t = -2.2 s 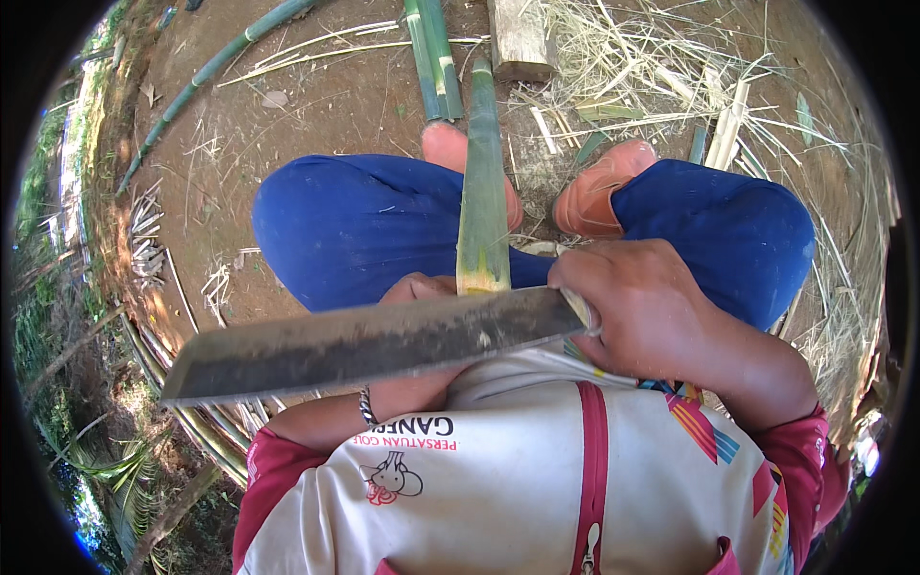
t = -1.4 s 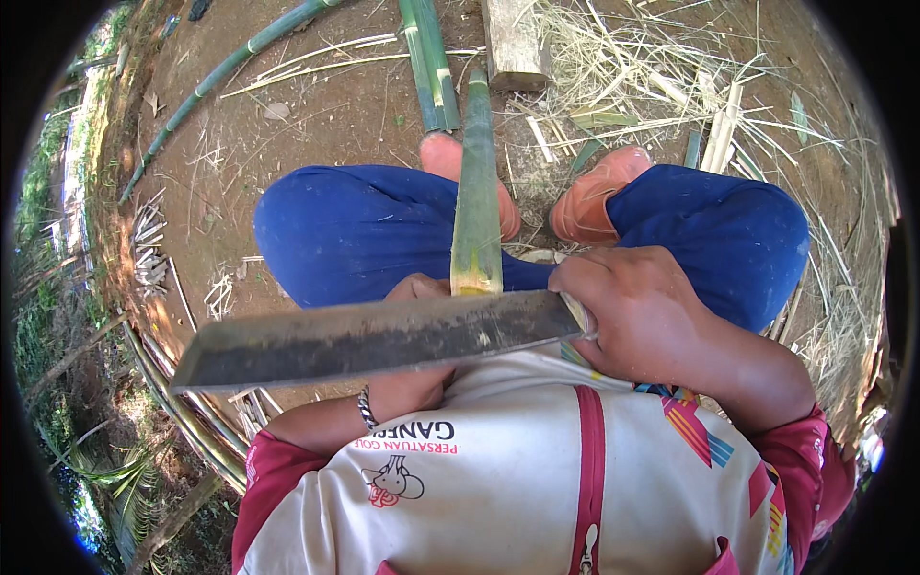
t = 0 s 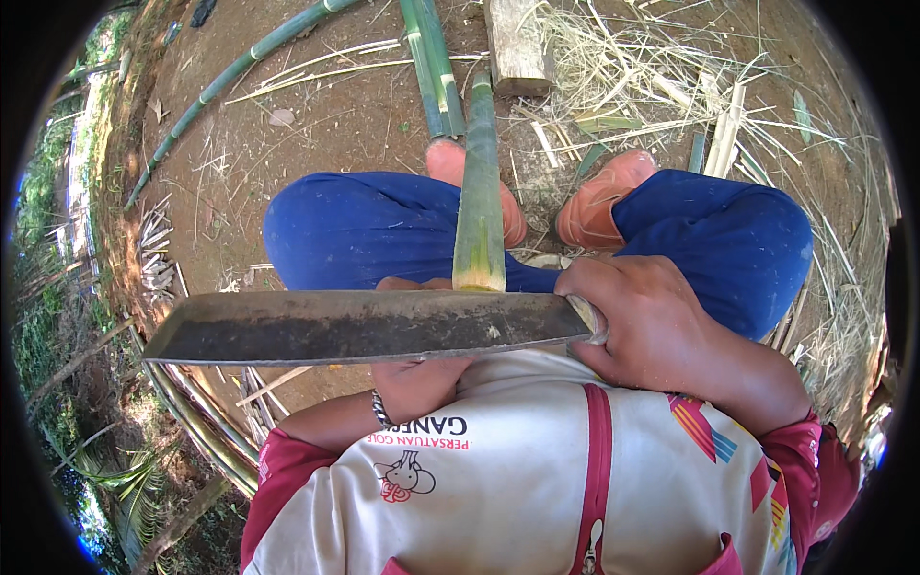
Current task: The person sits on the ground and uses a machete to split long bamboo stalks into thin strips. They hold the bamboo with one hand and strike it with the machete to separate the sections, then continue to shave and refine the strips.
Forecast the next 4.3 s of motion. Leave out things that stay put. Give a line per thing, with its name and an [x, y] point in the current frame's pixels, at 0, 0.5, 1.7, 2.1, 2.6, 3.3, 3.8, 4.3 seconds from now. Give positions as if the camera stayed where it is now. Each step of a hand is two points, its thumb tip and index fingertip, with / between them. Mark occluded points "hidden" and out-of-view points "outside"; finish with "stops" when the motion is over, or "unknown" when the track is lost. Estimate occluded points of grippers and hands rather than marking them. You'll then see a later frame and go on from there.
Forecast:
machete with orange handle: [410, 323] [423, 344] [466, 209] [457, 210] [527, 123] [424, 319] [434, 311] [432, 323]
green bamboo slat with yellowish end: [480, 198] [486, 197] [486, 188] [484, 183] [475, 179] [482, 192] [486, 188] [484, 196]
left hand: [471, 340]/[435, 303] [462, 332]/[428, 290] [475, 337]/[447, 303] [473, 337]/[452, 292] [460, 331]/[437, 299] [480, 342]/[446, 300] [487, 343]/[460, 296] [480, 337]/[476, 298]
right hand: [582, 326]/[574, 291] [585, 313]/[577, 286] [596, 258]/[594, 233] [593, 250]/[586, 222] [606, 176]/[607, 165] [589, 323]/[576, 285] [596, 322]/[585, 285] [595, 324]/[584, 289]

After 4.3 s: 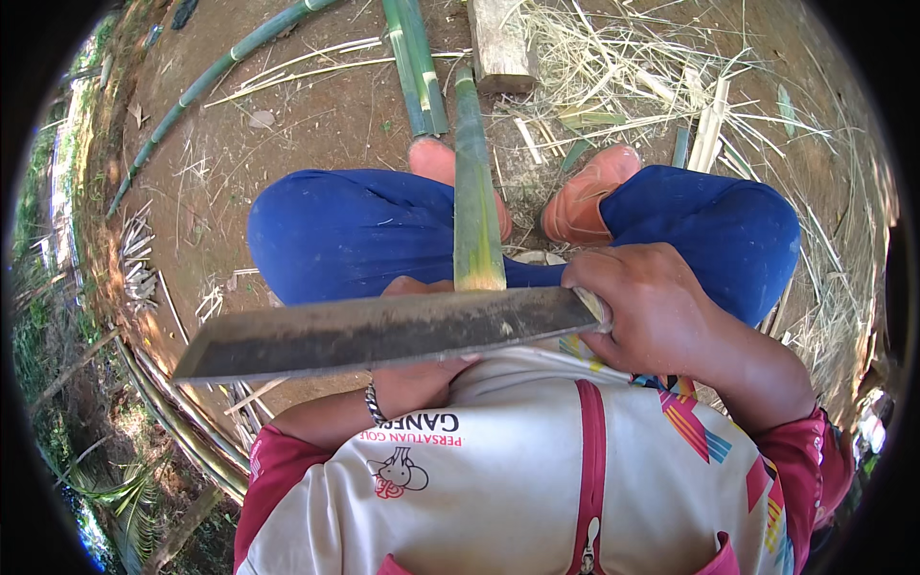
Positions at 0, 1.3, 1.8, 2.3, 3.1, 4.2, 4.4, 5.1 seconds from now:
machete with orange handle: [424, 325] [468, 204] [527, 69] [550, 35] [552, 43] [577, 55] [567, 61] hidden
green bamboo slat with yellowish end: [474, 194] [468, 178] [471, 176] [453, 194] [262, 85] [341, 43] [364, 46] [364, 46]
left hand: [474, 337]/[469, 298] [467, 339]/[444, 300] [419, 310]/[416, 275] [427, 322]/[428, 275] [97, 157]/[90, 144] outside outside [302, 47]/[302, 34]
right hand: [588, 320]/[577, 286] [596, 260]/[595, 227] [583, 200]/[587, 186] [592, 179]/[600, 170] [595, 184]/[604, 175] [608, 156]/[615, 153] [599, 156]/[607, 154] [807, 105]/[810, 97]

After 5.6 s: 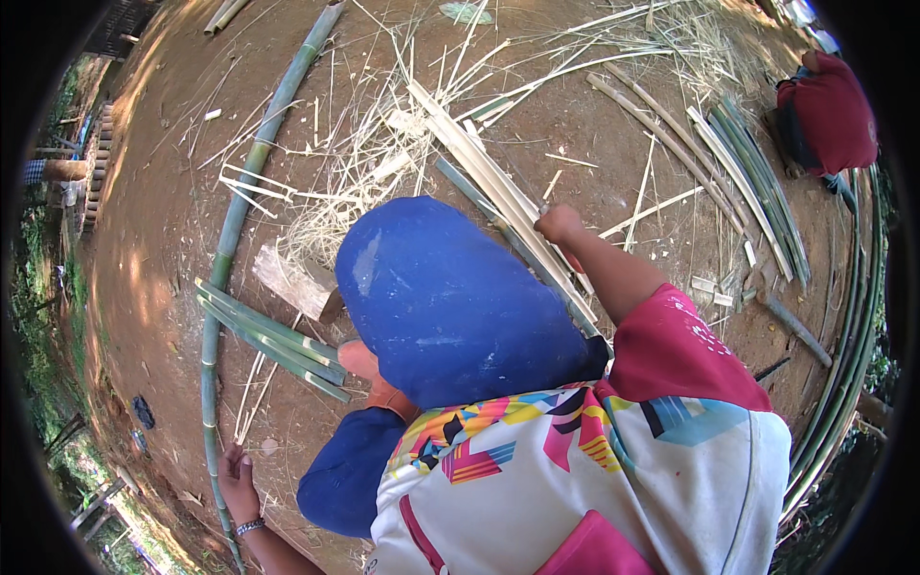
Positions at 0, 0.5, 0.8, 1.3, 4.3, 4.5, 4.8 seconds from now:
machete with orange handle: [529, 213] [504, 213] [501, 214] [492, 210] [117, 294] [130, 295] [152, 331]
gray-green bamboo slat with middle node: [510, 234] [505, 231] [512, 237] [516, 237] [158, 353] [162, 359] [179, 405]
left hand: [244, 462]/[232, 448] [288, 484]/[275, 471] [304, 486]/[292, 474] [307, 478]/[293, 466] unknown
right hand: [532, 223]/[543, 225] [528, 250]/[533, 247] [523, 253]/[528, 250] [530, 250]/[533, 241] [224, 375]/[218, 349] [237, 381]/[231, 354] [257, 403]/[249, 378]

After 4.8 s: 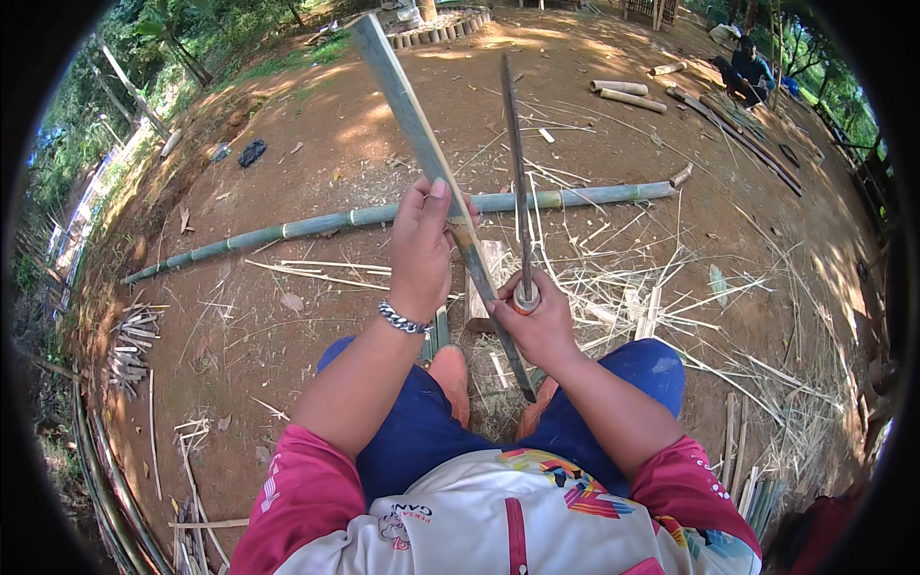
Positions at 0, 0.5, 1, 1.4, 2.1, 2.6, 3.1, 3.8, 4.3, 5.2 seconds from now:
machete with orange handle: [519, 194] [538, 222] [555, 232] [531, 246] [525, 248] [524, 249] [527, 253] [507, 283] [449, 306] [433, 317]
gray-green bamboo slat with middle node: [460, 227] [400, 237] [381, 245] [378, 249] [368, 253] [389, 264] [401, 272] [422, 291] [449, 309] [442, 300]
left hand: [426, 186]/[448, 180] [353, 194]/[379, 197] [325, 206]/[350, 199] [319, 209]/[343, 202] [355, 230]/[372, 242] [392, 235]/[399, 253] [352, 262]/[362, 232] [369, 306]/[398, 292] [419, 341]/[407, 352] [370, 331]/[388, 341]
right hand: [492, 305]/[508, 292] [522, 306]/[534, 295] [539, 307]/[548, 299] [528, 319]/[536, 313] [526, 321]/[536, 316] [529, 324]/[540, 316] [532, 327]/[543, 320] [527, 348]/[536, 339] [492, 358]/[494, 347] [491, 358]/[492, 349]

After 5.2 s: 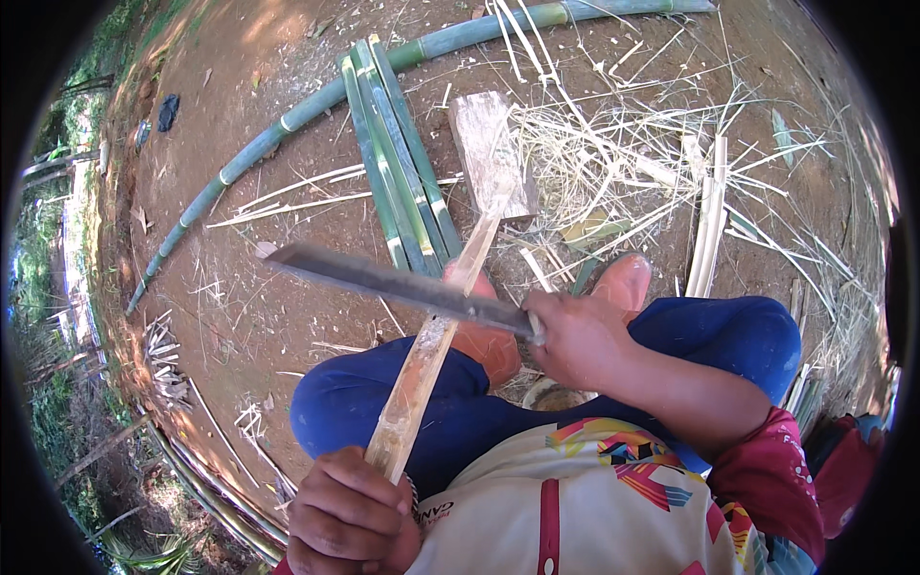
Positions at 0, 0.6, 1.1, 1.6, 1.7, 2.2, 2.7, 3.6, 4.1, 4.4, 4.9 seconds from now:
machete with orange handle: [424, 292] [444, 266] [410, 327] [493, 208] [491, 212] [464, 239] [520, 188] [430, 275] [443, 237] [451, 237] [456, 230]
gray-green bamboo slat with middle node: [424, 362] [419, 364] [404, 359] [379, 339] [381, 326] [385, 319] [380, 312] [374, 361] [374, 353] stops
left hand: outside/[368, 568] outside/[358, 569] outside/[337, 555] [251, 571]/[294, 542] [250, 569]/[295, 537] outside/[289, 544] [239, 566]/[281, 534] [252, 564]/[303, 534] [247, 567]/[292, 534] [244, 570]/[290, 534] [238, 567]/[286, 534]
right hand: [532, 341]/[531, 322] [548, 325]/[548, 303] [535, 345]/[527, 320] [564, 259]/[563, 245] [569, 256]/[566, 239] [553, 259]/[546, 246] [576, 223]/[574, 211] [520, 332]/[521, 306] [521, 308]/[520, 284] [531, 291]/[529, 266] [539, 274]/[535, 253]

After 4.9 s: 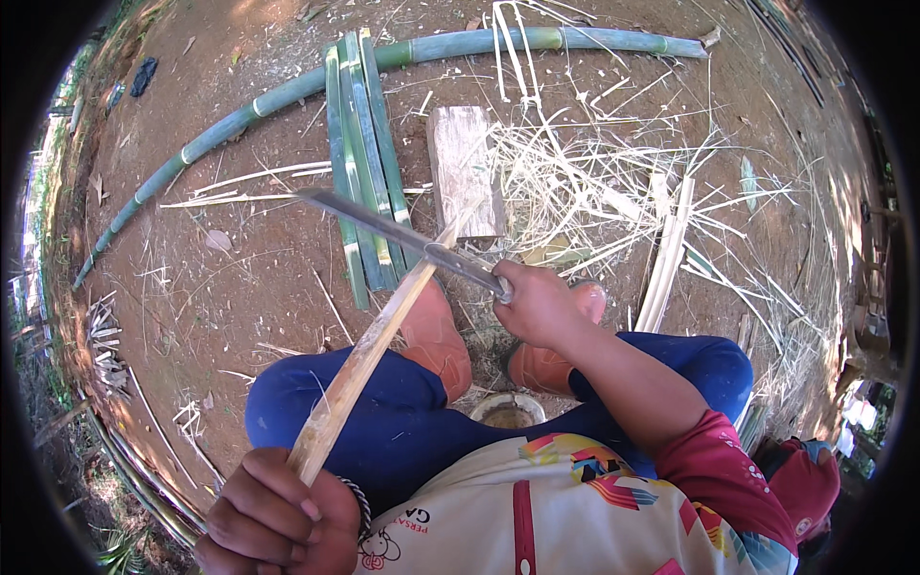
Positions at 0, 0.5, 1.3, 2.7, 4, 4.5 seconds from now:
machete with orange handle: [424, 246] [477, 208] [417, 235] [372, 274] [455, 216] [457, 219]
gray-green bamboo slat with middle node: [355, 371] [358, 357] [300, 410] [330, 392] [336, 391] [324, 379]
left hand: outside/[272, 574] outside outside/[233, 531] outside/[256, 548] outside/[258, 554] outside/[243, 540]
right hand: [503, 298]/[501, 277] [530, 260]/[530, 245] [492, 311]/[494, 291] [470, 336]/[469, 308] [505, 284]/[507, 265] [514, 279]/[514, 261]

